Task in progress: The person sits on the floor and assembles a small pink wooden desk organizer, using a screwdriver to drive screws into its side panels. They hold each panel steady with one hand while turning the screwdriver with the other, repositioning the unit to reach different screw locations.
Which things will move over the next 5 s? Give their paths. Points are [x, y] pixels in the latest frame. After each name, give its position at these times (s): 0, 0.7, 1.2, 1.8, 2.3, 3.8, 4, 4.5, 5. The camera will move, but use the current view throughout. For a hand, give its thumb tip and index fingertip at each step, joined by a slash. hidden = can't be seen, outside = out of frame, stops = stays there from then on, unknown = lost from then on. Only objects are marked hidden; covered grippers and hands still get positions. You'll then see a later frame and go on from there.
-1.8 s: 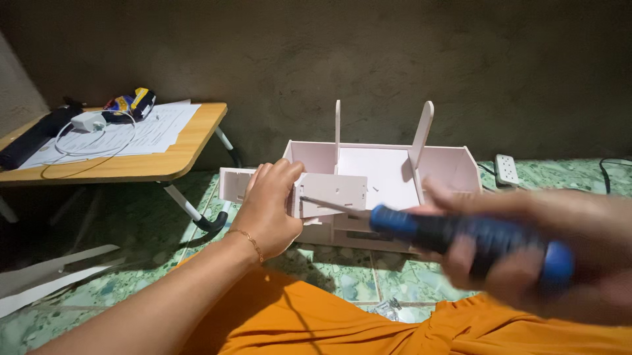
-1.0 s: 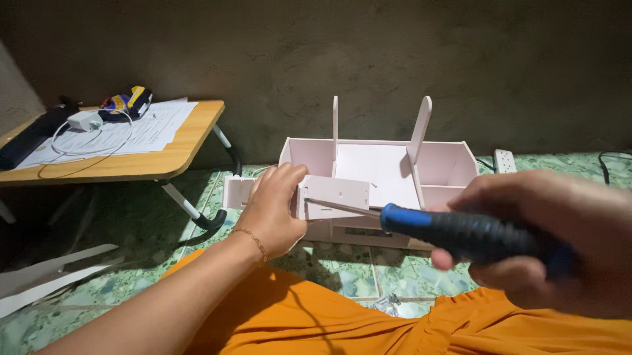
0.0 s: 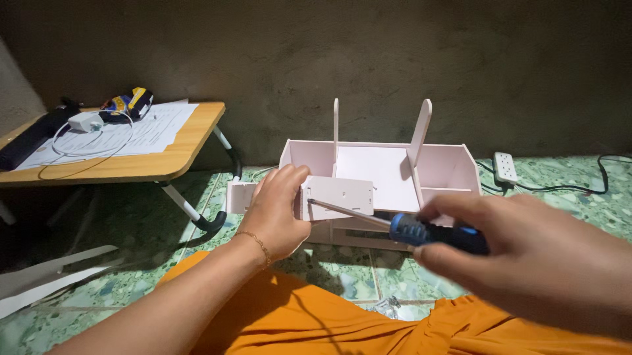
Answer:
blue and black screwdriver: [417, 231] [413, 235] [436, 223] [421, 233] [423, 234] [422, 217] [417, 222] [411, 213] [406, 210]
small pink drawer: [314, 198] [313, 201] [315, 200] [313, 201] [307, 195] [300, 185] [298, 182] [300, 186] [299, 188]
left hand: [301, 214]/[308, 175] [300, 215]/[306, 178] [297, 215]/[307, 180] [300, 216]/[307, 179] [291, 213]/[300, 175] [291, 203]/[296, 166] [295, 199]/[297, 162] [303, 203]/[294, 164] [291, 206]/[293, 169]
right hand: [432, 253]/[437, 242] [418, 271]/[405, 235] [460, 211]/[416, 238] [445, 292]/[433, 219] [433, 194]/[424, 245] [449, 204]/[441, 236] [465, 205]/[430, 243] [425, 256]/[420, 210] [431, 195]/[430, 210]

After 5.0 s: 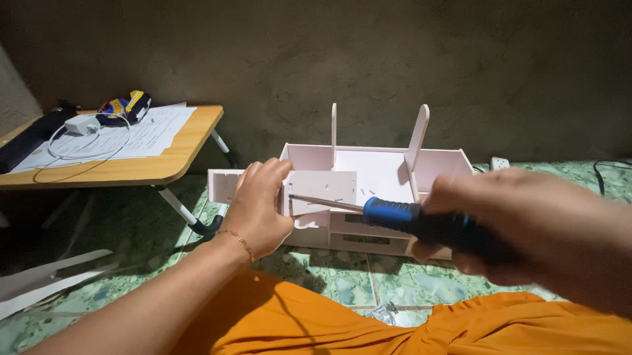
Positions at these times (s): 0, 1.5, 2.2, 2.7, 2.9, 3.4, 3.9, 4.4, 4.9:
blue and black screwdriver: [405, 216] [409, 203] [407, 204] [459, 180] [462, 183] [454, 183] [456, 181] [464, 191] [468, 197]
small pink drawer: [298, 192] [301, 187] [297, 179] [317, 198] [320, 202] [319, 213] [319, 215] [315, 213] [317, 218]
left hand: [290, 210]/[292, 174] [298, 203]/[294, 168] [284, 196]/[288, 163] [317, 196]/[305, 168] [321, 196]/[306, 168] [321, 195]/[311, 167] [319, 199]/[313, 162] [316, 204]/[309, 167] [323, 200]/[315, 166]
right hand: [429, 201]/[429, 216] [425, 242]/[415, 188] [440, 194]/[397, 218] [495, 166]/[444, 206] [497, 168]/[449, 208] [484, 163]/[443, 208] [484, 163]/[450, 199] [484, 171]/[498, 213] [486, 178]/[495, 217]

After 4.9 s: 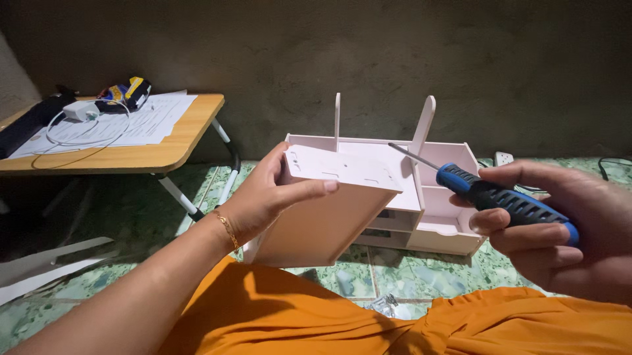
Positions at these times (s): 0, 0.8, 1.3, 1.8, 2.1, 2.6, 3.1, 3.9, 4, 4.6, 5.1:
blue and black screwdriver: [474, 188] [455, 189] [434, 199] [425, 200] [422, 199] [420, 198] [443, 194] [430, 222] [431, 223] [435, 226] [442, 222]
small pink drawer: [322, 205] [361, 229] [356, 240] [356, 245] [359, 245] [354, 239] [351, 232] [331, 208] [331, 208] [315, 201] [316, 204]
left hand: [328, 187]/[321, 154] [347, 205]/[346, 187] [339, 228]/[333, 207] [371, 227]/[362, 197] [372, 228]/[359, 199] [355, 246]/[339, 174] [346, 236]/[328, 203] [346, 225]/[323, 182] [345, 224]/[321, 180] [334, 224]/[311, 177] [337, 230]/[316, 185]
right hand: [493, 169]/[501, 209] [436, 203]/[458, 202] [414, 215]/[437, 207] [410, 215]/[429, 214] [408, 215]/[426, 214] [409, 215]/[424, 215] [436, 213]/[445, 205] [446, 244]/[456, 228] [443, 241]/[456, 228] [466, 210]/[459, 217] [470, 209]/[482, 220]

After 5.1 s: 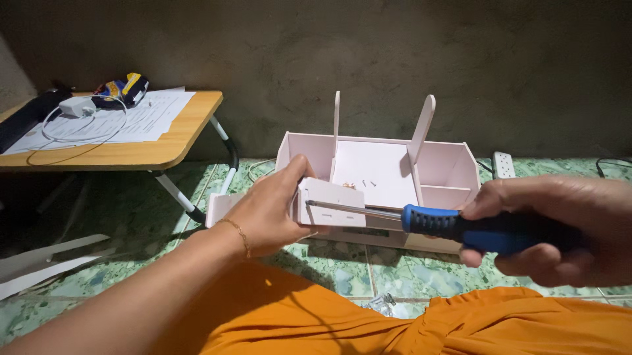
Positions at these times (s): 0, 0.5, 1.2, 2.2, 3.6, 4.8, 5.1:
blue and black screwdriver: [436, 223] [440, 223] [429, 211] [471, 219] [431, 193] [403, 196] [408, 205]
small pink drawer: [310, 205] [310, 206] [311, 206] [368, 222] [352, 217] [350, 219] [332, 225]
left hand: [331, 231]/[309, 185] [325, 225]/[311, 186] [321, 223]/[310, 187] [388, 228]/[353, 187] [364, 199]/[344, 175] [377, 203]/[359, 178] [369, 215]/[352, 210]
right hand: [465, 210]/[476, 220] [466, 202]/[461, 235] [467, 233]/[451, 209] [501, 220]/[467, 201] [428, 202]/[433, 202] [397, 201]/[404, 207] [412, 205]/[409, 219]

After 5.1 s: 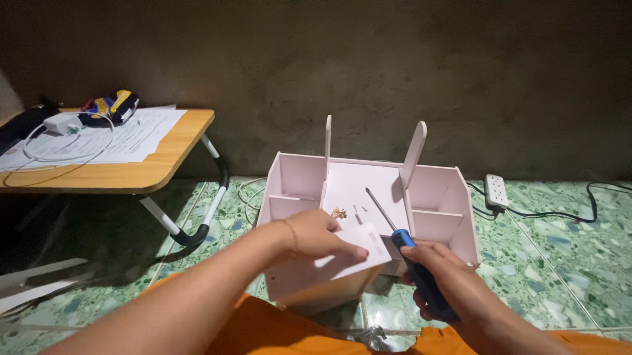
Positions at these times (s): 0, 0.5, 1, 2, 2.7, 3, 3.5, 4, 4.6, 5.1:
blue and black screwdriver: [407, 247] [437, 271] [439, 273] [429, 264] [412, 256] [409, 263] [411, 264] [413, 272] stops
small pink drawer: [326, 268] [310, 264] [295, 242] [286, 223] [274, 225] [269, 234] [267, 231] [269, 239] stops
left hand: [365, 259]/[347, 250] [355, 257]/[342, 236] [342, 222]/[326, 204] [328, 236]/[318, 197] [308, 231]/[295, 196] [314, 239]/[302, 204] [311, 240]/[292, 192] [316, 246]/[301, 206] stops
right hand: [410, 248]/[408, 261] [453, 271]/[445, 306] [463, 274]/[458, 293] [450, 263]/[437, 279] [438, 256]/[433, 263] [429, 258]/[431, 269] [437, 258]/[435, 286] [430, 268]/[430, 292] [432, 265]/[427, 267] [429, 265]/[426, 271]

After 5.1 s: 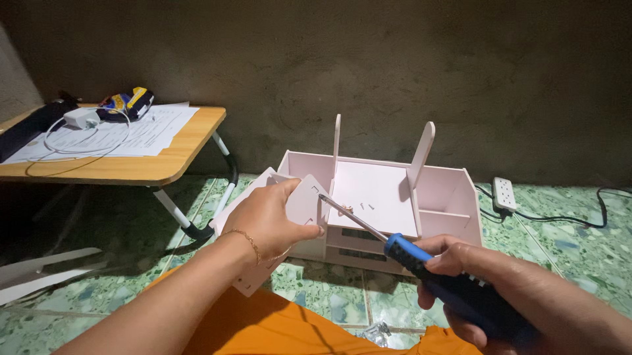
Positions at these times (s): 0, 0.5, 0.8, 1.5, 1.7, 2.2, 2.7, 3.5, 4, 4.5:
blue and black screwdriver: [417, 260] [418, 263] [406, 259] [404, 256] [411, 239] [413, 245] [416, 243] [439, 221] [456, 207] [450, 227]
small pink drawer: [275, 224] [267, 216] [259, 209] [263, 212] [265, 213] [278, 228] [282, 231] [289, 220] stops
left hand: [322, 235]/[307, 190] [311, 234]/[307, 194] [306, 229]/[300, 188] [310, 229]/[298, 188] [310, 229]/[300, 188] [316, 233]/[300, 200] [320, 235]/[302, 198] [322, 220]/[310, 194] stops
right hand: [433, 254]/[429, 260] [443, 253]/[435, 300] [445, 259]/[443, 280] [436, 241]/[420, 265] [453, 233]/[435, 264] [448, 231]/[423, 241] [450, 230]/[411, 234] [485, 197]/[457, 246] [492, 208]/[451, 227] [487, 211]/[464, 225]

